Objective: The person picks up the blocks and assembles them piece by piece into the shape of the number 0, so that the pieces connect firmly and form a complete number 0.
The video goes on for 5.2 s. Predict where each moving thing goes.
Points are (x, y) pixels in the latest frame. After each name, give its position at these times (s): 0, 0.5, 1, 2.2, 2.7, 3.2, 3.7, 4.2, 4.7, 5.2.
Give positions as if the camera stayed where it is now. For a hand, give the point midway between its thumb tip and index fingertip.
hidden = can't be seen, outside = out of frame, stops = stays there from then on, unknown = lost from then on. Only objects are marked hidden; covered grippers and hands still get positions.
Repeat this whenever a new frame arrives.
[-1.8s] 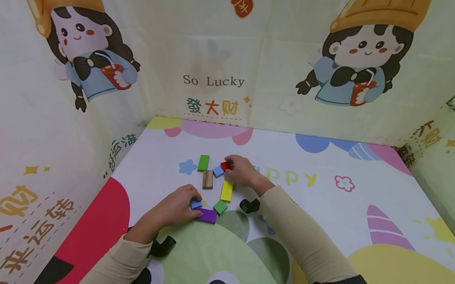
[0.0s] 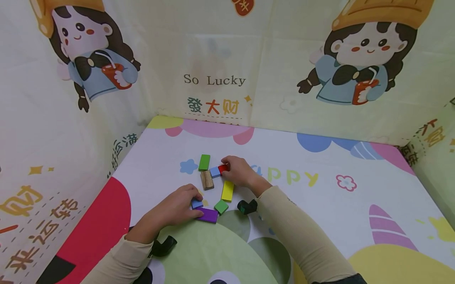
right hand: (220, 168) (220, 168) (221, 169) (227, 170) (227, 172) stops

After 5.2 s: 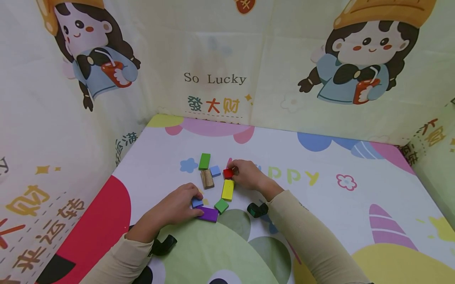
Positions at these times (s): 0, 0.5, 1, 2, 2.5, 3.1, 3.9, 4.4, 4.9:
right hand: (229, 174) (229, 175) (229, 175) (229, 174) (231, 174) (227, 188) (223, 198) stops

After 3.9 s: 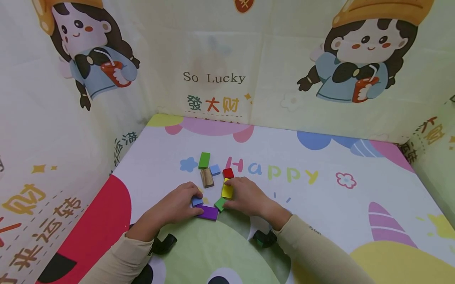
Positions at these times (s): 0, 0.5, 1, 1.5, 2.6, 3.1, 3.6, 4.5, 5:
left hand: (201, 208) (201, 208) (202, 200) (202, 184) (203, 179) (201, 178) (199, 180) stops

